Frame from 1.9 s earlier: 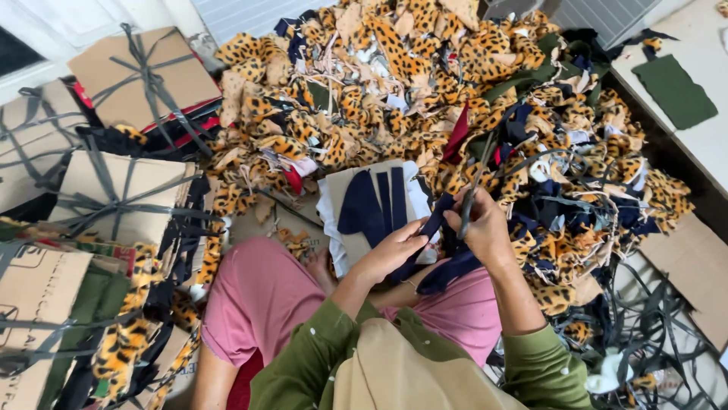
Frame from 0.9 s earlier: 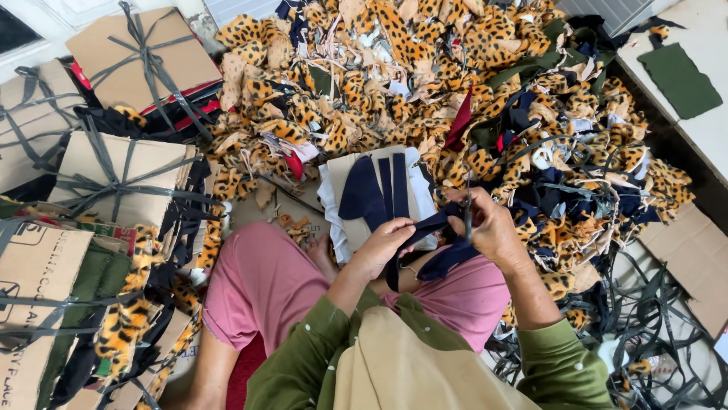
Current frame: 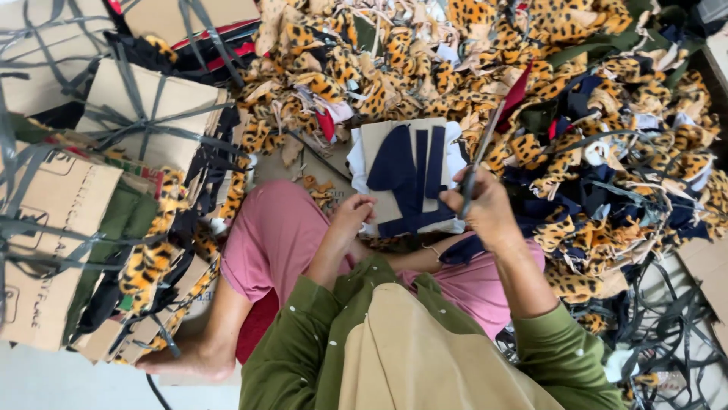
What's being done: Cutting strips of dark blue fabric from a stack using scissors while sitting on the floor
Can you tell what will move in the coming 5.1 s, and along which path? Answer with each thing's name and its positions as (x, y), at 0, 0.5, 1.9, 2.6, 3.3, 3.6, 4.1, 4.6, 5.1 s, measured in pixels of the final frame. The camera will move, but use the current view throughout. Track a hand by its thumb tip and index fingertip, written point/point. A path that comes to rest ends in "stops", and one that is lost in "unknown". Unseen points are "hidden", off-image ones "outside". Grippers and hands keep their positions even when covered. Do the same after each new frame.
black-handled scissors: (474, 171) (452, 188) (512, 222) (503, 231) (527, 207) (487, 266) (460, 242) (500, 259) (514, 246)
dark blue fabric strip: (415, 222) (402, 212) (424, 214) stops
dark blue fabric strip: (462, 249) (462, 249) (462, 249) (487, 231) (465, 234) (454, 207) (454, 208) (479, 216) (500, 225)
left hand: (372, 205)/(377, 202) (352, 208)/(355, 200) (400, 223)/(409, 215) (480, 236)/(488, 220) (457, 232)/(461, 226) (438, 216)/(443, 209) (439, 209)/(434, 200) (458, 221)/(452, 198) (493, 250)/(505, 238)
right hand: (442, 197)/(458, 181) (435, 195)/(444, 182) (501, 246)/(506, 227) (500, 246)/(507, 222) (484, 232)/(500, 218) (486, 292)/(459, 284) (454, 251)/(434, 241) (479, 294)/(483, 273) (507, 274)/(485, 253)

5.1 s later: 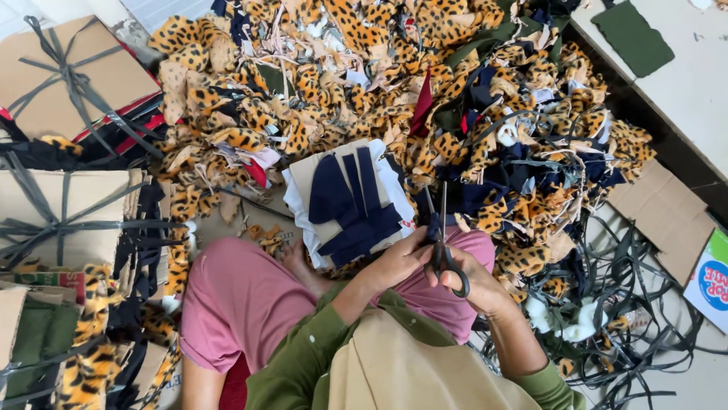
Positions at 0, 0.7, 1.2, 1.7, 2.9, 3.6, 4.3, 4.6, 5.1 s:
black-handled scissors: (441, 246) (430, 266) (435, 244) (446, 231) (473, 212) (458, 192) (429, 208) (426, 212) (443, 210)
dark blue fabric strip: (431, 227) (421, 241) (431, 237) (438, 230) (418, 240) (402, 244) (403, 244) (401, 247) (407, 244)
left hand: (433, 251)/(440, 237) (433, 248)/(443, 230) (429, 247)/(430, 247) (435, 245)/(432, 244) (420, 238)/(432, 227) (396, 240)/(404, 242) (403, 240)/(395, 228) (404, 255)/(401, 224) (401, 253)/(401, 226)
right hand: (440, 275)/(421, 258) (429, 297)/(412, 286) (428, 265)/(416, 260) (446, 244)/(432, 249) (442, 237)/(454, 220) (424, 218)/(435, 201) (399, 233)/(416, 218) (399, 237)/(409, 222) (409, 228)/(423, 216)

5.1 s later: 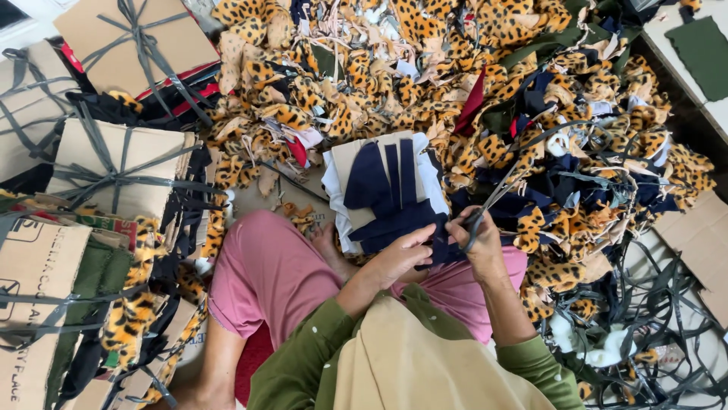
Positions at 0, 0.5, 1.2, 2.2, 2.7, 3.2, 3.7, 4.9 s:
black-handled scissors: (482, 212) (465, 220) (454, 197) (430, 148) (354, 140) (347, 142) (440, 164) (488, 281)
dark blue fabric strip: (439, 241) (432, 237) (422, 233) (397, 200) (371, 203) (363, 201) stops
dark blue fabric strip: hidden hidden hidden (437, 248) (437, 248) (437, 248) (437, 248) (468, 228)
left hand: (432, 249)/(434, 223) (431, 244)/(434, 215) (432, 243)/(435, 216) (378, 234)/(375, 225) (385, 243)/(383, 243) (378, 246)/(382, 256) (388, 254)/(391, 261) (444, 235)/(449, 220)
right hand: (444, 225)/(460, 215) (437, 246)/(447, 228) (424, 225)/(435, 210) (416, 162)/(421, 146) (354, 159)/(358, 143) (348, 159)/(350, 139) (432, 177)/(435, 163) (469, 305)/(468, 297)

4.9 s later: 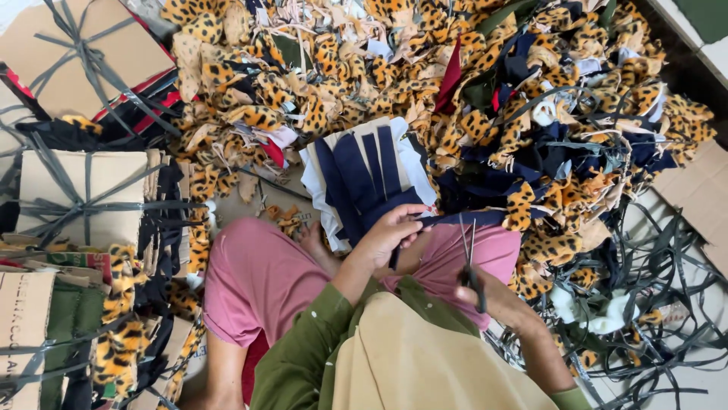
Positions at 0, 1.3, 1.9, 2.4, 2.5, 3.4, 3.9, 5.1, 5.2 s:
black-handled scissors: (470, 269) (463, 253) (486, 246) (487, 256) (479, 263) (471, 253) (457, 264) (476, 213) (478, 211)
dark blue fabric strip: (441, 220) (463, 227) (467, 223) (467, 225) (460, 227) (457, 221) (457, 231) (464, 209) (466, 207)
small leopard-print fabric scrap: (520, 207) (485, 210) (485, 209) (480, 215) (476, 214) (479, 211) (479, 212) hidden hidden
left hand: (421, 226)/(427, 210) (453, 230)/(463, 211) (454, 231)/(462, 216) (449, 230)/(459, 219) (444, 225)/(457, 213) (440, 233)/(439, 235) (452, 237)/(461, 219) (452, 218)/(464, 207) (459, 213)/(467, 207)
right hand: (452, 296)/(453, 286) (452, 286)/(452, 269) (463, 274)/(472, 267) (463, 282)/(459, 265) (460, 289)/(463, 275) (453, 280)/(459, 269) (440, 292)/(448, 283) (480, 225)/(456, 235) (473, 231)/(460, 235)

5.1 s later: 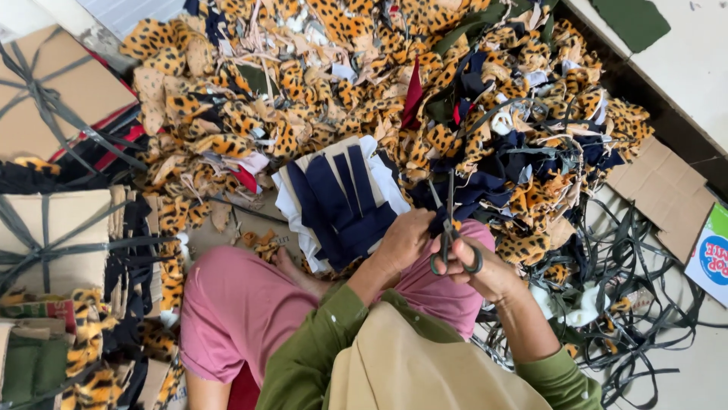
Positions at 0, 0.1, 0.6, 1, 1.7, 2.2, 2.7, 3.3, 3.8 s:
black-handled scissors: (449, 225) (451, 224) (449, 215) (450, 220) (513, 189) (525, 193) (477, 196) (435, 290) (479, 247)
dark blue fabric strip: (438, 222) (440, 220) (441, 214) (443, 221) (446, 262) (413, 233) (438, 226) (428, 257) (422, 254)
small leopard-print fabric scrap: hidden hidden hidden hidden (432, 228) (440, 211) (435, 205) stops
left hand: (429, 231)/(439, 220) (434, 226)/(441, 220) (439, 225)/(441, 217) (436, 230)/(435, 232) (443, 247)/(439, 258) (424, 229)/(426, 221) (435, 239)/(437, 224) (433, 256)/(432, 242) (422, 263)/(428, 232)
right hand: (454, 237)/(432, 248) (447, 243)/(437, 248) (445, 233)/(438, 239) (458, 224)/(438, 242) (481, 212)/(487, 205) (503, 198)/(524, 182) (446, 219)/(459, 204) (423, 290)/(425, 279) (447, 252)/(456, 252)

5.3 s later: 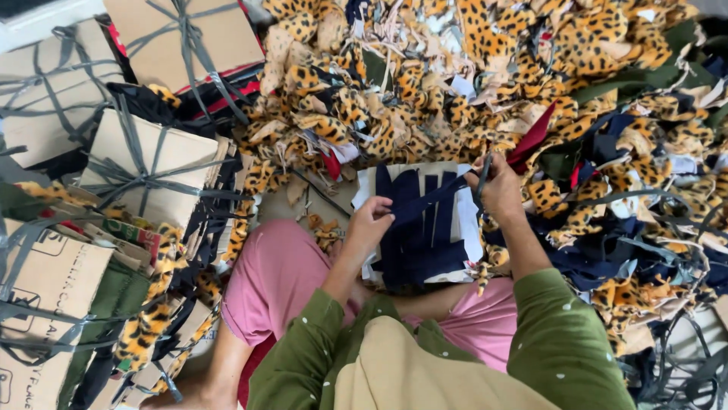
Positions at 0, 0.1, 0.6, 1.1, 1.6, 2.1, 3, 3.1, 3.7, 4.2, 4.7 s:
black-handled scissors: (483, 177) (474, 171) (427, 162) (574, 246) (589, 256) (567, 290) (566, 298) (552, 308) (561, 314) (561, 303) (545, 367)
dark blue fabric strip: (428, 199) (430, 210) (428, 217) stops
dark blue fabric scrap: hidden hidden hidden hidden (556, 260) (533, 306) (483, 273) (485, 278) (532, 359) (513, 334) (491, 298)
left hand: (393, 217)/(391, 203) (404, 236)/(403, 223) (422, 270)/(424, 259) (451, 278)/(456, 272) (469, 284)/(473, 279) (541, 315)/(531, 309) (494, 291)/(500, 267) (495, 297)/(502, 273) (504, 322)/(517, 295) (514, 336)/(529, 311) (492, 295)/(498, 293)
right hand: (466, 176)/(478, 163) (456, 175)/(465, 159) (422, 176)/(429, 159) (554, 253)/(569, 247) (571, 256)/(583, 246) (538, 309)/(546, 294) (515, 318)/(529, 308) (500, 313)/(523, 296) (536, 351)/(540, 337) (527, 342)/(528, 323) (525, 397)/(520, 386)

